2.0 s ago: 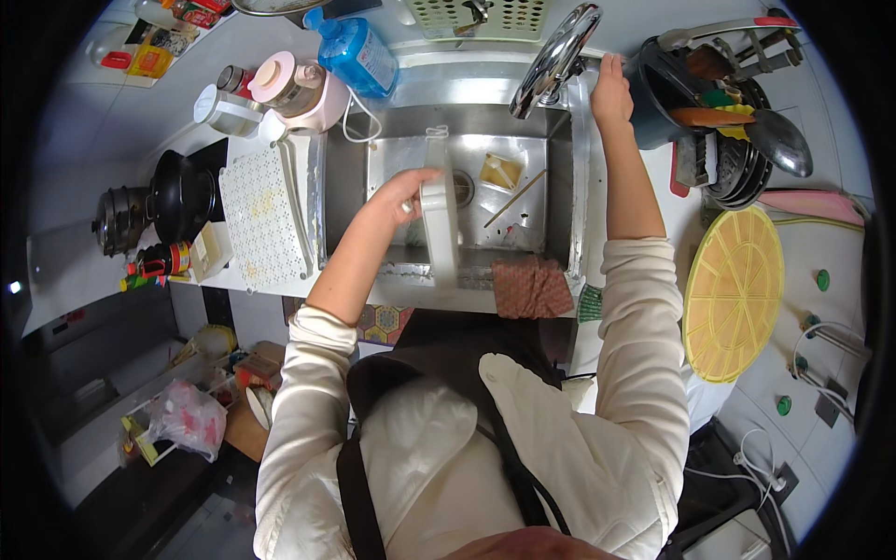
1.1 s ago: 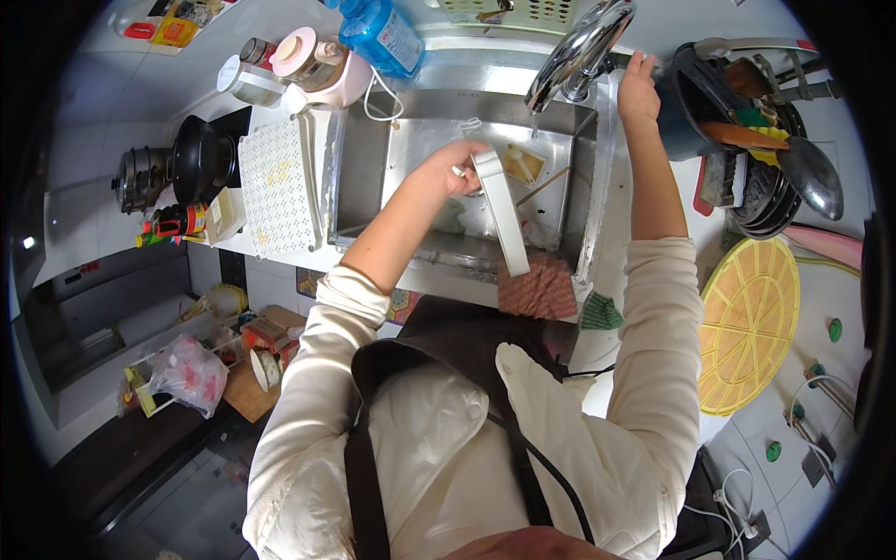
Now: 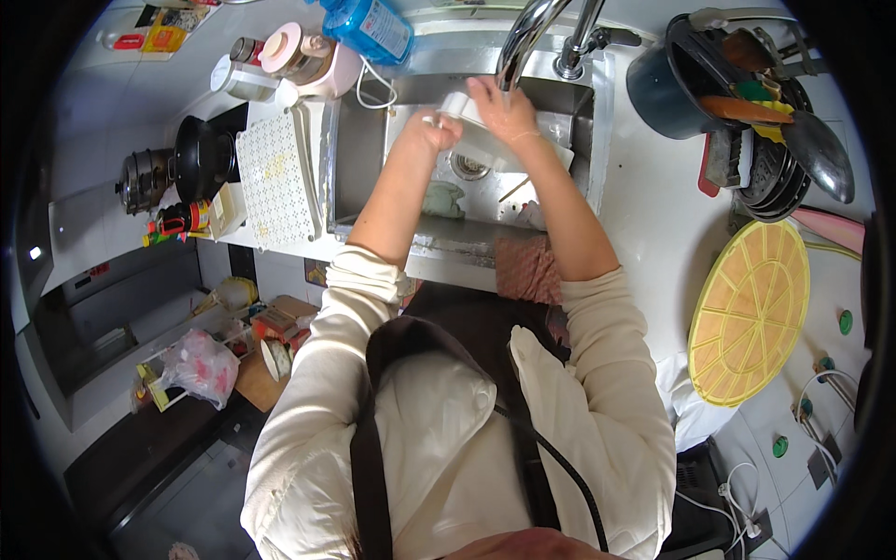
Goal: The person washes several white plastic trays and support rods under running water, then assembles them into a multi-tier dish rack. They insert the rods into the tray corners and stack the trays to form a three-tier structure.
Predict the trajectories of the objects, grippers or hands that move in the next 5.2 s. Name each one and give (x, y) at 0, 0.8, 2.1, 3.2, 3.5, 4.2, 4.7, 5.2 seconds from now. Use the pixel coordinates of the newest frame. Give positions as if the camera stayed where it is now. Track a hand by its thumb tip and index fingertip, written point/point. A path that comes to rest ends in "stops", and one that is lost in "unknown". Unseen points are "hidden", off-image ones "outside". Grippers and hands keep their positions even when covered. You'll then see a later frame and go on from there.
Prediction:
white perforated plastic tray: (497, 146) (464, 152) (411, 162) (405, 170) (411, 165) (412, 169) (419, 173) (424, 171)
olive-green scouring pad: hidden hidden (400, 257) hidden hidden hidden hidden (506, 215)
left hand: (444, 110)/(450, 102) (409, 124)/(413, 121) (369, 118)/(371, 122) (356, 135)/(361, 136) (358, 136)/(362, 136) (356, 143)/(359, 141) (364, 142)/(366, 143) (368, 140)/(369, 142)
right hand: (469, 88)/(481, 95) (506, 80)/(496, 80) (362, 254)/(366, 231) (468, 278)/(454, 249) (427, 266)/(413, 237) (402, 260)/(396, 223) (415, 262)/(410, 225) (502, 198)/(501, 206)

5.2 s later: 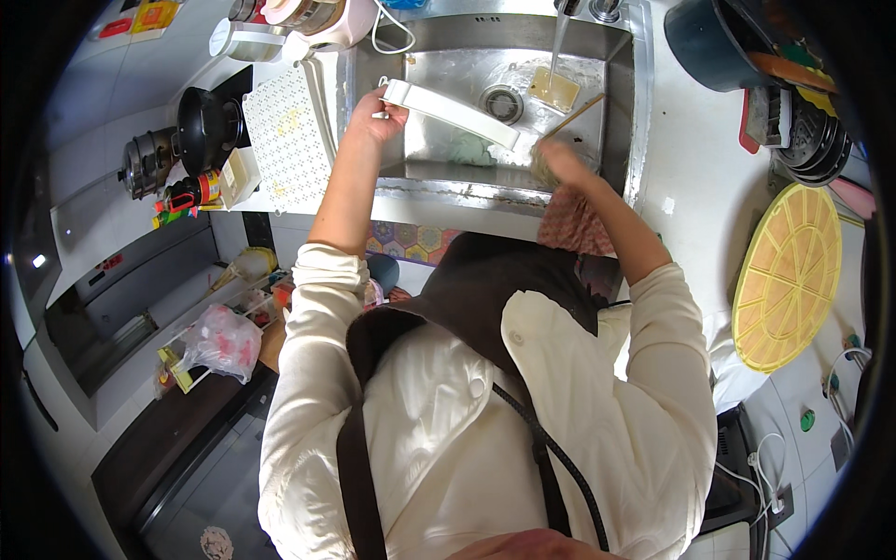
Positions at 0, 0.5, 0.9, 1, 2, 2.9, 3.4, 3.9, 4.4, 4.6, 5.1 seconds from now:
white perforated plastic tray: (454, 116) (459, 119) (509, 107) (522, 100) (542, 113) (528, 122) (534, 122) (540, 116) (538, 122) (540, 122) (563, 104)
olive-green scouring pad: (542, 162) (540, 67) (540, 52) hidden hidden (587, 97) (603, 95) (613, 97) (612, 99) (610, 96) (646, 108)
left hand: (390, 86)/(392, 88) (401, 85)/(407, 88) (451, 57)/(459, 61) (474, 47)/(482, 53) (502, 42)/(517, 42) (525, 39)/(519, 30) (548, 53)/(539, 37) (548, 47)/(547, 40) (557, 61)/(544, 55) (556, 57)/(544, 52) (471, 112)/(451, 93)
right hand: (538, 144)/(536, 153) (548, 54)/(535, 39) (547, 34)/(532, 42) (554, 32)/(540, 48) (565, 90)/(576, 77) (564, 97)/(571, 80) (581, 91)/(584, 78) (588, 91)/(589, 77) (591, 97)/(585, 82) (588, 92)/(587, 81) (627, 96)/(632, 90)

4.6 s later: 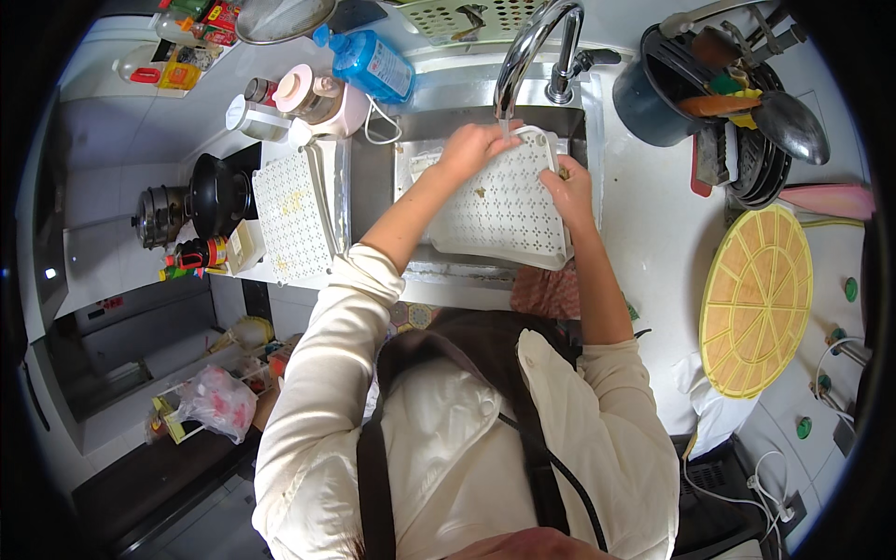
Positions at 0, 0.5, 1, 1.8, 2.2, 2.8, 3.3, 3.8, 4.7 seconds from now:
white perforated plastic tray: (504, 204) (524, 186) (527, 173) (543, 199) (555, 208) (565, 199) (569, 208) (588, 224) (505, 198)
olive-green scouring pad: (563, 174) (595, 179) (605, 175) hidden hidden (643, 210) hidden hidden hidden
left hand: (514, 145)/(506, 140) (448, 198)/(432, 181) (497, 183)/(491, 167) (435, 183)/(431, 178) (465, 199)/(468, 207) (501, 203)/(490, 198) (478, 161)/(471, 148) (502, 142)/(492, 149) (422, 160)/(426, 160)
right hand: (543, 173)/(543, 163) (577, 171)/(583, 164) (583, 172)/(587, 155) (619, 183)/(627, 169) (639, 185)/(655, 163) (623, 204)/(645, 149) (668, 202)/(688, 170) (683, 231)/(710, 190) (617, 182)/(631, 176)

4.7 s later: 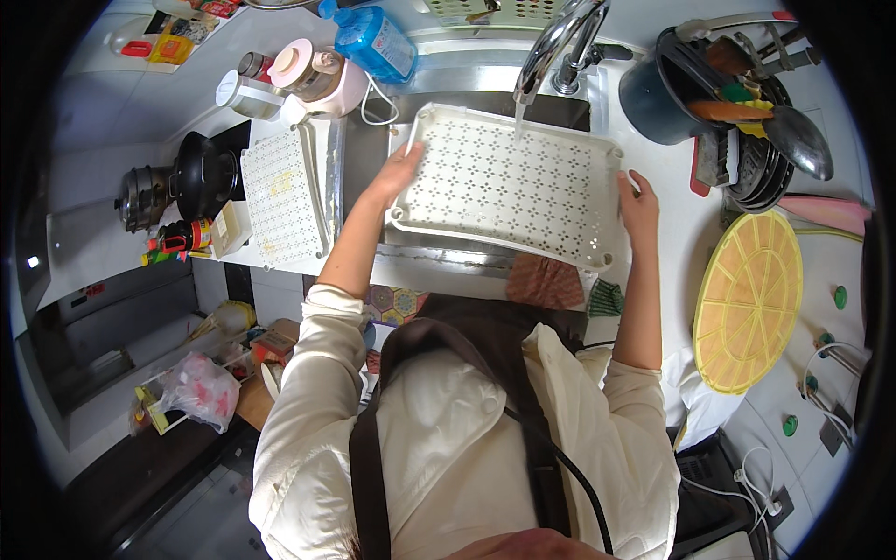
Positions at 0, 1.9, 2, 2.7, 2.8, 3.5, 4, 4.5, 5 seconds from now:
white perforated plastic tray: (507, 185) (514, 157) (515, 156) (482, 169) (477, 170) (467, 172) (457, 177) (501, 150) (531, 130)
olive-green scouring pad: hidden (401, 133) (403, 130) (424, 133) (414, 131) (421, 130) (428, 114) (528, 156) (550, 130)
left hand: (423, 143)/(426, 142) (401, 160)/(408, 151) (400, 160)/(408, 150) (405, 167)/(384, 137) (407, 167)/(387, 137) (411, 166)/(397, 129) (411, 159)/(402, 119) (484, 129)/(482, 88) (527, 129)/(529, 92)
right hand: (621, 176)/(633, 171) (410, 143)/(405, 130) (413, 139)/(407, 123) (429, 128)/(420, 116) (421, 135)/(419, 116) (413, 142)/(416, 112) (441, 136)/(431, 110) (540, 141)/(527, 136) (549, 100)/(551, 101)

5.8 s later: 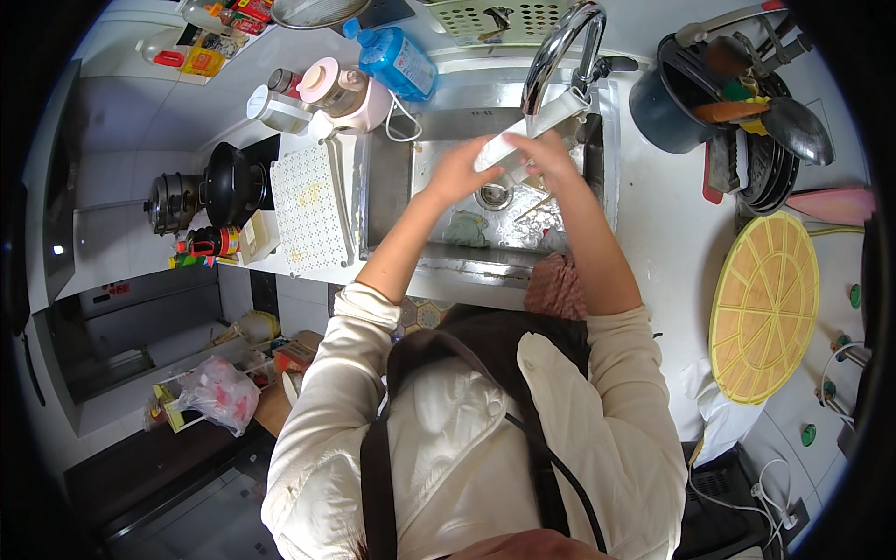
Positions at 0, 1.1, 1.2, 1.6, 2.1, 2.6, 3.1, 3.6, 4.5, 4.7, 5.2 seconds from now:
white perforated plastic tray: (531, 134) (567, 131) (566, 136) (516, 160) (517, 153) (533, 144) (495, 158) (498, 156) (551, 129) (520, 144) (478, 154)
olive-green scouring pad: (526, 161) (589, 143) (595, 142) (600, 156) (549, 159) (546, 159) (544, 160) (530, 154) (609, 150) (589, 141) (603, 192)
left hand: (499, 170)/(496, 139) (534, 148)/(517, 116) (531, 146)/(515, 116) (493, 160)/(492, 135) (506, 155)/(514, 129) (499, 155)/(485, 106) (476, 158)/(472, 137) (486, 142)/(489, 128) (530, 142)/(517, 114) (486, 128)/(472, 114) (383, 169)/(395, 174)
right hand: (507, 135)/(513, 137) (589, 110)/(582, 121) (600, 113)/(590, 124) (618, 135)/(600, 138) (548, 118)/(544, 129) (592, 130)/(577, 136) (559, 130)/(544, 143) (543, 111)/(525, 118) (623, 120)/(593, 124) (611, 116)/(578, 122) (597, 193)/(597, 187)

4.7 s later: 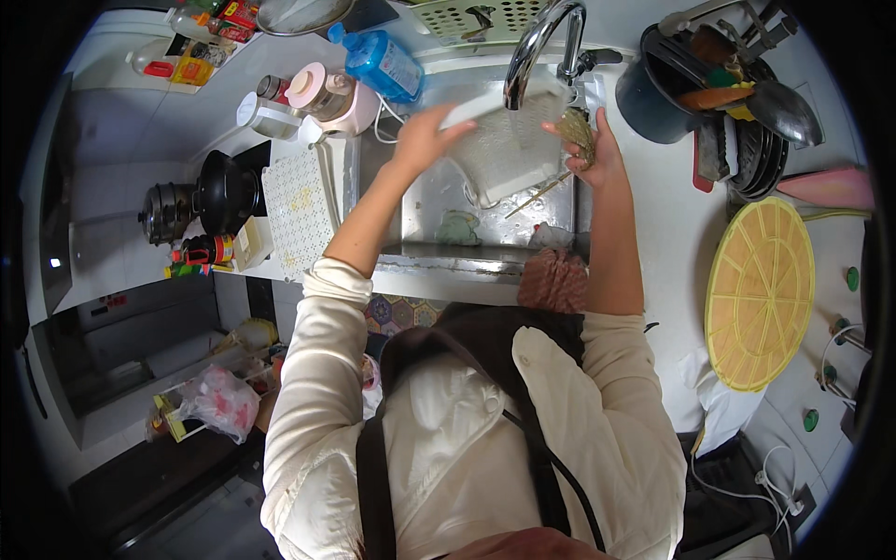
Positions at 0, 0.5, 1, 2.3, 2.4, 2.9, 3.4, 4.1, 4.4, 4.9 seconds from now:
white perforated plastic tray: (507, 140) (466, 153) (487, 162) (466, 184) (468, 185) (477, 178) (556, 167) (574, 196) (570, 203) (563, 222)
olive-green scouring pad: (575, 134) (593, 185) (630, 201) (616, 213) (616, 213) (616, 213) hidden hidden hidden hidden
left hand: (473, 126)/(459, 112) (373, 171)/(385, 175) (396, 202)/(419, 207) (385, 217)/(402, 216) (386, 215)/(403, 213) (396, 197)/(415, 196) (475, 172)/(486, 175) (513, 176)/(509, 199) (515, 149)/(519, 170) (523, 189)/(521, 167)
right hand: (597, 109)/(564, 116) (586, 186)/(587, 180) (619, 199)/(640, 189) (550, 89)/(508, 80) (564, 101)/(523, 99) (572, 148)/(600, 152) (627, 207)/(633, 198) (624, 213)/(638, 204) (628, 233)/(642, 213) (629, 231)/(643, 216)

